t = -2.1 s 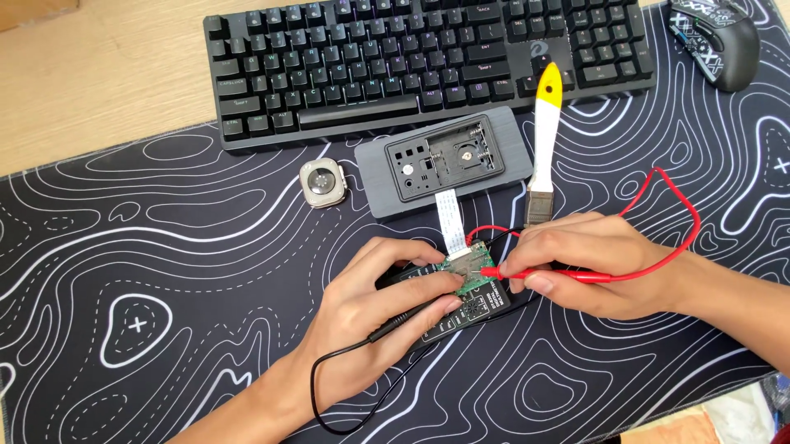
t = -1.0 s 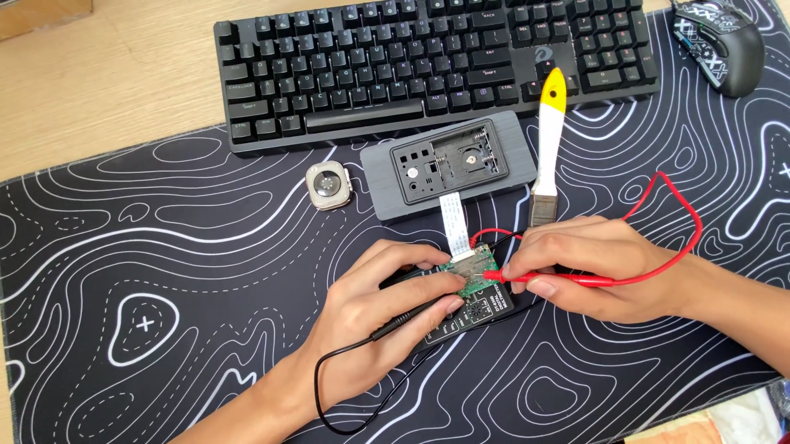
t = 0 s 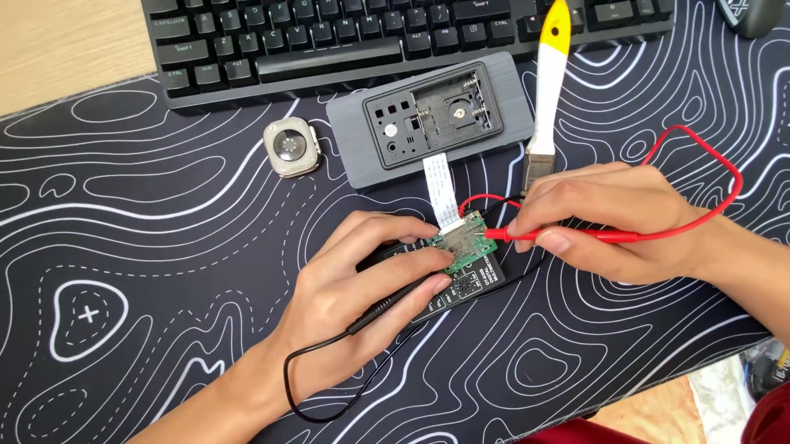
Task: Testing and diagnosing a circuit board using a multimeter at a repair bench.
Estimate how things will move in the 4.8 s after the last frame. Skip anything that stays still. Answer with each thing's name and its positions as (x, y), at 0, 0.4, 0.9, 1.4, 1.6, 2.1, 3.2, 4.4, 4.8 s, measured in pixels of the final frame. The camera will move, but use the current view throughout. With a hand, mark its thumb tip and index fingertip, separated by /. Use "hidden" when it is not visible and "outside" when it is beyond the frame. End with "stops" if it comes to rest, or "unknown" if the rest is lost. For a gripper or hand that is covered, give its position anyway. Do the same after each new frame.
red multimeter probe: (568, 236) (567, 240) (573, 221) (561, 233) (560, 231) (562, 226) (539, 236) stops
right hand: (543, 238)/(513, 234) (545, 243)/(512, 238) (553, 218)/(520, 215) (539, 230)/(509, 229) (539, 231)/(508, 226) (541, 229)/(511, 217) (506, 253)/(483, 227) stops

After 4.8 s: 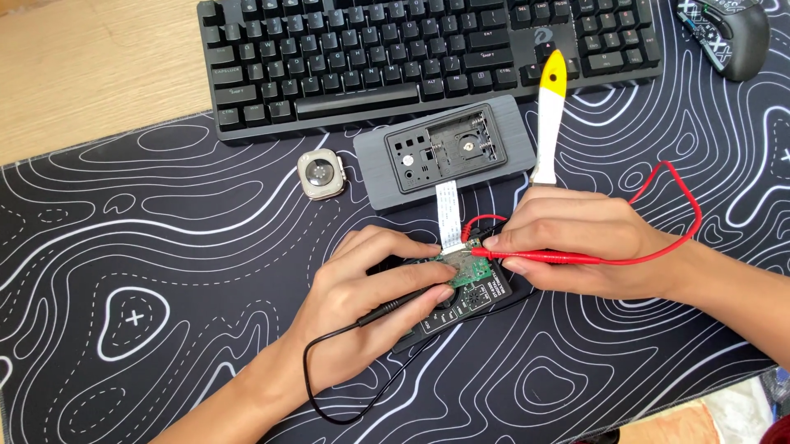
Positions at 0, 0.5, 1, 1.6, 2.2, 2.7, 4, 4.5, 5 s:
red multimeter probe: (538, 257) (538, 256) (538, 255) (539, 256) (537, 256) (531, 259) (548, 260) (555, 256) (548, 245)
right hand: (507, 274)/(488, 253) (508, 272)/(489, 252) (507, 271)/(487, 251) (508, 269)/(489, 252) (514, 269)/(490, 242) (516, 269)/(489, 245) (513, 262)/(499, 248) (518, 252)/(505, 242) (507, 254)/(497, 241)

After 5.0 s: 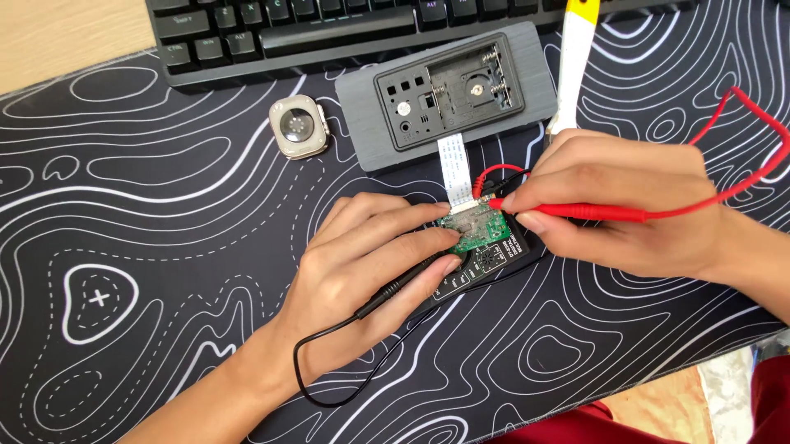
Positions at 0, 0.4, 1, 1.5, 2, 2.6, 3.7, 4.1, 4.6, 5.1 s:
red multimeter probe: (570, 211) (567, 209) (572, 198) (578, 199) (577, 191) (564, 214) stops
black multimeter probe: (394, 287) (399, 290) (392, 287) (394, 291) (441, 421) (347, 324) (386, 284) (384, 276) stops
small green circuit board: (476, 226) (476, 230) (486, 231) (486, 228) (474, 236) stops
black digital multimeter: (453, 258) (453, 258) (453, 258) (453, 258) (444, 249) (416, 244) (423, 246) stops
left hand: (451, 261)/(454, 239) (453, 268)/(457, 242) (451, 275)/(457, 250) (448, 274)/(454, 252) (480, 331)/(466, 336) (413, 331)/(410, 308) (443, 272)/(450, 244) (443, 269)/(450, 245) (441, 264)/(446, 243) (440, 259)/(443, 237)
right hand: (520, 220)/(510, 206) (523, 222)/(508, 204) (535, 215)/(517, 193) (534, 211)/(519, 197) (533, 205)/(513, 192) (518, 226)/(501, 214) (520, 230)/(502, 214) stops

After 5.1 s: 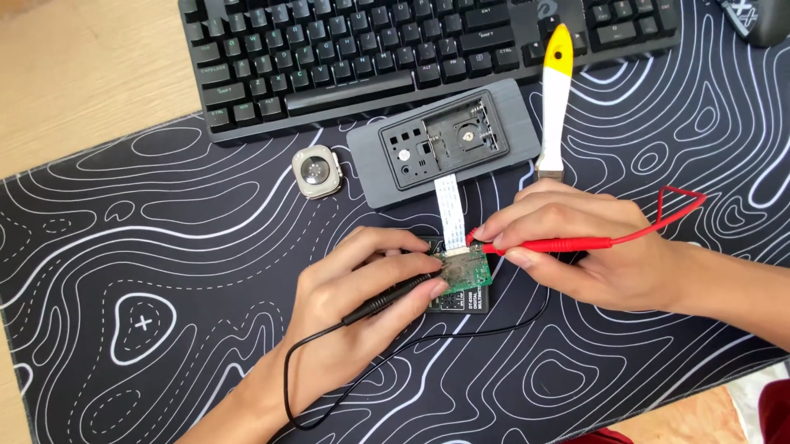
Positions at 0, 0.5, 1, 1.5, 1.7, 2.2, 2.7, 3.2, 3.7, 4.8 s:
black multimeter probe: (385, 298) (390, 300) (391, 302) (394, 308) (395, 312) (385, 307) (392, 301) (385, 302) (384, 298) (402, 296)
left hand: (438, 285)/(440, 265) (441, 287)/(442, 267) (442, 286)/(444, 267) (442, 292)/(448, 271) (439, 294)/(447, 272) (430, 289)/(439, 267) (435, 288)/(445, 267) (430, 288)/(440, 268) (432, 286)/(441, 264) (445, 278)/(455, 256)

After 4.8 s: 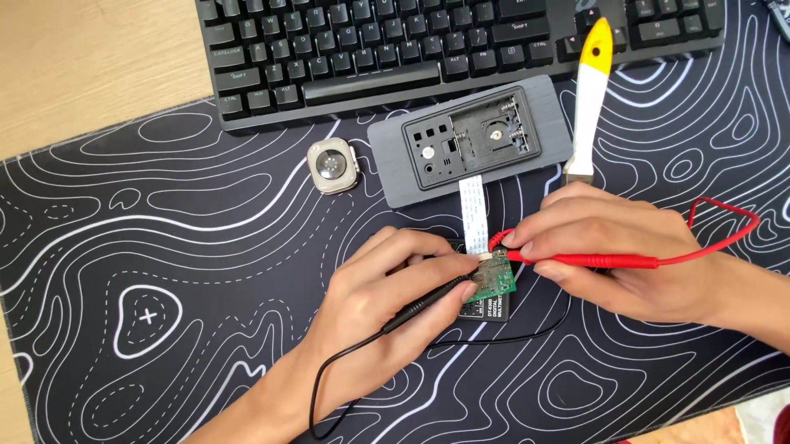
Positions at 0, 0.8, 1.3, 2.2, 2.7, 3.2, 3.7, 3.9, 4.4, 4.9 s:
black multimeter probe: (422, 305) (408, 304) (428, 305) (407, 309) (422, 307) (413, 307) (406, 307) (412, 305) (416, 309) (400, 309)
left hand: (469, 288)/(480, 265) (461, 292)/(472, 272) (472, 289)/(483, 263) (459, 293)/(470, 273) (467, 290)/(479, 265) (461, 292)/(474, 269) (458, 292)/(471, 271) (460, 292)/(475, 266) (463, 290)/(477, 268) (456, 293)/(464, 274)

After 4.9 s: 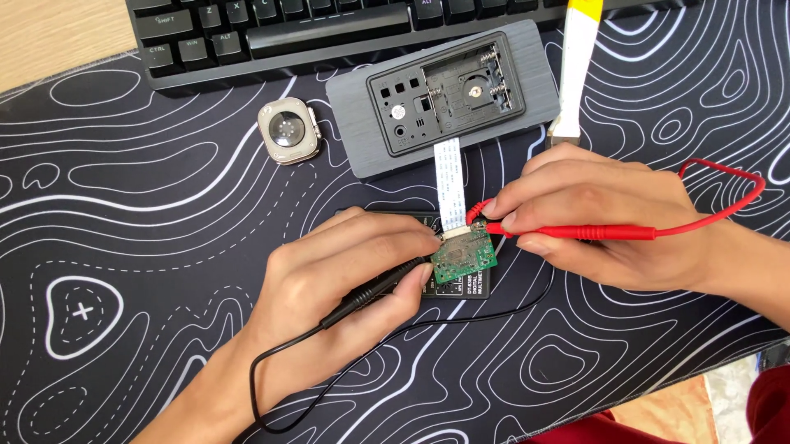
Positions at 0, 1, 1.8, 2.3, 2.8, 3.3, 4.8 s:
black multimeter probe: (369, 292) (371, 292) (396, 295) (407, 290) (404, 290) (380, 290) (381, 288)
left hand: (431, 272)/(440, 250) (432, 273)/(441, 251) (445, 268)/(465, 239) (452, 268)/(467, 240) (448, 269)/(466, 240) (428, 277)/(450, 253) (428, 281)/(450, 261)

